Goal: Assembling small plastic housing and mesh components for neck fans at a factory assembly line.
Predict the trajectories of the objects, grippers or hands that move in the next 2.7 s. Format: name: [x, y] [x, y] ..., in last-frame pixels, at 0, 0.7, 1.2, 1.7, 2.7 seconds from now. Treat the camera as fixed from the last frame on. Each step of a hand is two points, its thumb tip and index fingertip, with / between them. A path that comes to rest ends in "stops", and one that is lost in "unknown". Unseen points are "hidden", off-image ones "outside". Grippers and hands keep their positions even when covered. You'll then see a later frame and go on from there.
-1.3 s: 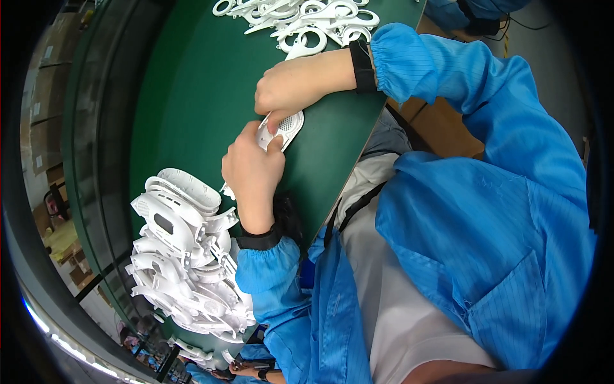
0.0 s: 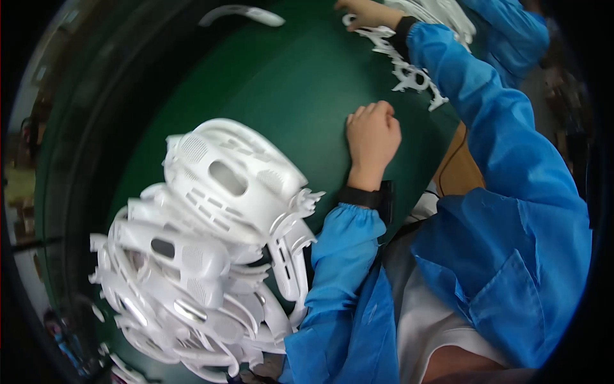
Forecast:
small white plastic ring piece: [351, 19] [338, 65] [334, 89] [336, 87] [327, 93]
curved white fan housing: hidden [86, 292] [86, 292] [86, 292] [94, 267]
left hand: [389, 116]/[389, 113] [384, 99]/[377, 99] [386, 107]/[381, 105] [389, 108]/[384, 105] [82, 275]/[81, 264]
right hand: [349, 27]/[338, 9] [345, 46]/[319, 48] [330, 78]/[320, 76] [329, 76]/[321, 75] [317, 81]/[310, 80]

